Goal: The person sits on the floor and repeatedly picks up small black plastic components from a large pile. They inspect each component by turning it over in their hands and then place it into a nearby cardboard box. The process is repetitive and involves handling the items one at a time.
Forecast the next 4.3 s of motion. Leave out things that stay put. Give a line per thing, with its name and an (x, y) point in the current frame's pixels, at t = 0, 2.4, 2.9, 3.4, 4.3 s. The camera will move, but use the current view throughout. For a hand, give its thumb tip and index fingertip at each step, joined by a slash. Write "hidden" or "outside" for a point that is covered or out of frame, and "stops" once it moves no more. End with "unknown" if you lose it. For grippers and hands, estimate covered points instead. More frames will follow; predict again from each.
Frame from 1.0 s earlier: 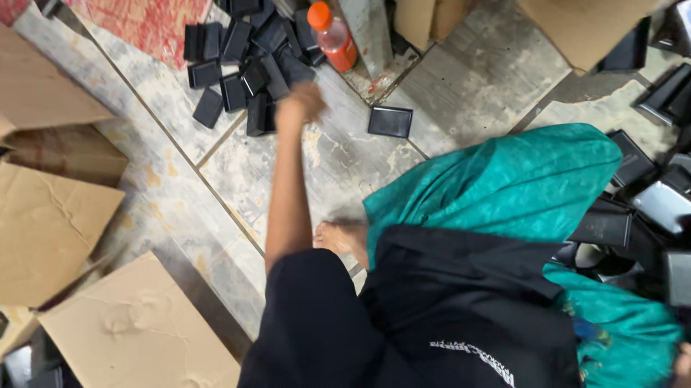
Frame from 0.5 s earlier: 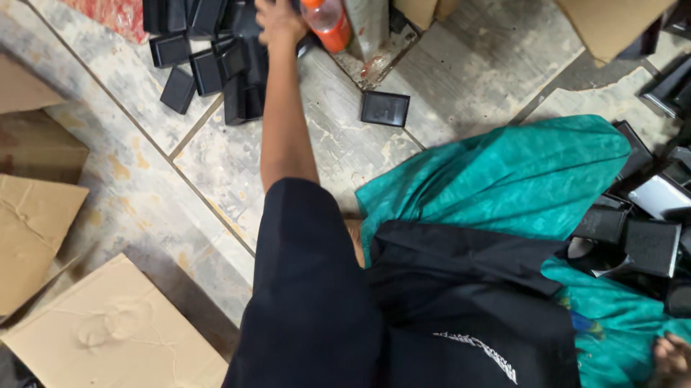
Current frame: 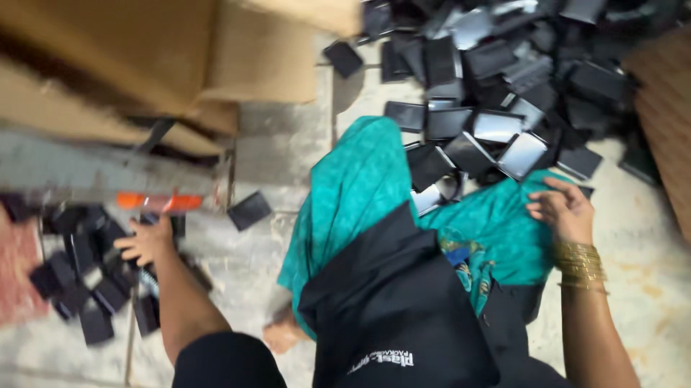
black plastic tray: (248, 210) (248, 210) (248, 210) (253, 191) (252, 182)
bunch of black plastic trays: (140, 269) (214, 264) (271, 256) (272, 227) hidden
left hand: (168, 199)/(121, 213) (219, 251)/(203, 247) (284, 227)/(256, 212) (255, 217)/(219, 219) unknown

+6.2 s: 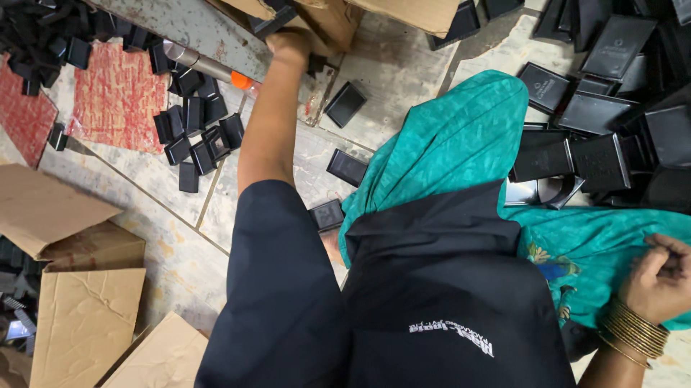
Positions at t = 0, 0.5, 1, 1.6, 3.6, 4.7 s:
left hand: (305, 55)/(297, 38) (301, 69)/(295, 48) (287, 22)/(281, 7) (313, 70)/(326, 55) (240, 13)/(226, 4) (317, 89)/(309, 65)
right hand: (662, 248)/(656, 241) (660, 246)/(654, 240) (660, 256)/(651, 247) (658, 251)/(647, 243) (660, 247)/(652, 238) (646, 242)/(643, 233)

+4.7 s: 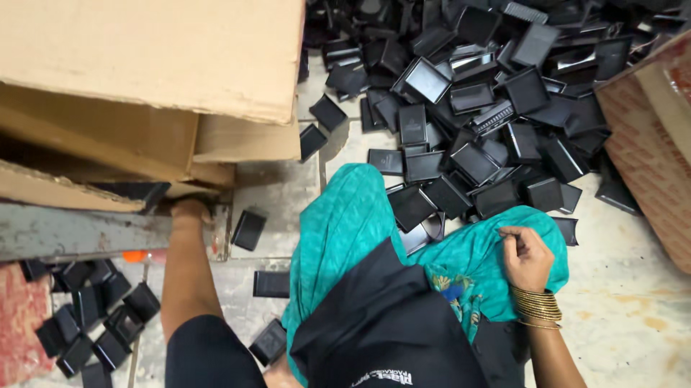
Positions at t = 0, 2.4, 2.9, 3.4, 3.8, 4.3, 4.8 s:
black plastic tray: (272, 285) (272, 285) (272, 285) (272, 285) (272, 285) (272, 285) (283, 277)
bunch of black plastic trays: (123, 327) (122, 324) (196, 302) (350, 200) hidden hidden hidden
black plastic tray: hidden (151, 299) (238, 272) (249, 242) (249, 242) hidden hidden
black plastic tray: hidden hidden hidden (227, 277) (230, 265) (359, 161) hidden
left hand: (220, 226)/(205, 209) (140, 305)/(89, 324) (233, 296)/(197, 290) (357, 232)/(328, 200) (246, 242)/(213, 264) (350, 173)/(347, 154) (274, 273)/(266, 280)

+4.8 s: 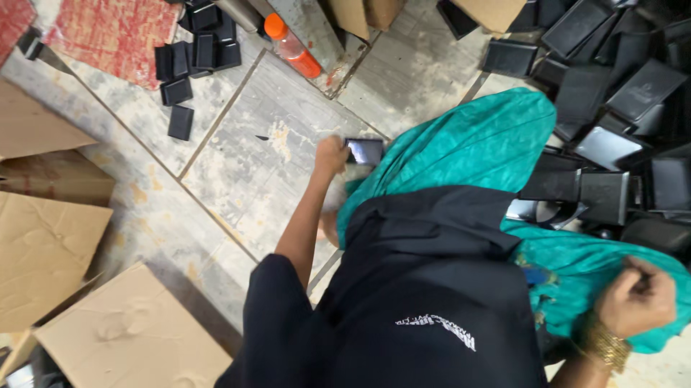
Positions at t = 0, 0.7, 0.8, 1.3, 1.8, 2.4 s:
left hand: (354, 142)/(342, 143) outside outside outside (467, 3)/outside outside

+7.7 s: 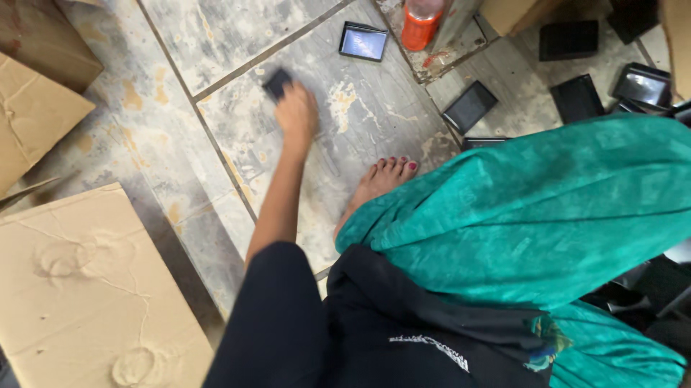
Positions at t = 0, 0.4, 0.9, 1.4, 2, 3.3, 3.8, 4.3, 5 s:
black plastic tray: (279, 85) (534, 93) hidden hidden hidden hidden hidden hidden hidden
black plastic tray: hidden hidden hidden hidden hidden (665, 283) (642, 275) (639, 298) (618, 227)
left hand: (313, 86)/(299, 83) (510, 144)/(502, 140) (495, 142)/(501, 154) (391, 141)/(407, 155) (546, 186)/(552, 156) unknown
right hand: (662, 328)/(671, 333) (678, 331)/(685, 335) (564, 257)/(587, 237) (687, 197)/outside (670, 324)/outside (644, 299)/(672, 299) (598, 272)/(634, 270) (623, 290)/(639, 300) (670, 294)/(688, 295)

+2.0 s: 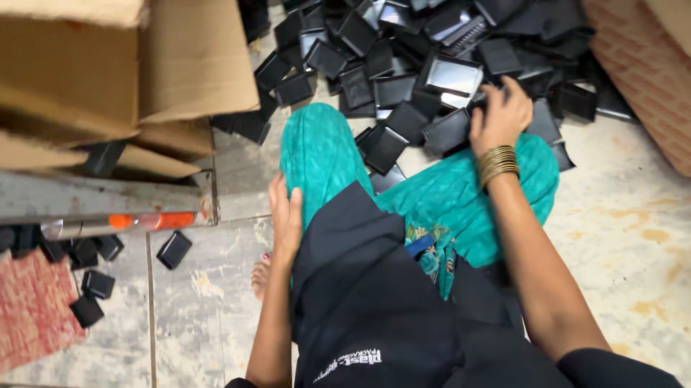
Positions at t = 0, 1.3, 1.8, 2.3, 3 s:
black plastic tray: hidden (430, 113) (431, 118) (442, 131) (367, 136)
right hand: (475, 113)/(480, 93) (439, 131)/(444, 113) (420, 146)/(427, 120) (432, 139)/(447, 129) (455, 102)/(458, 92)

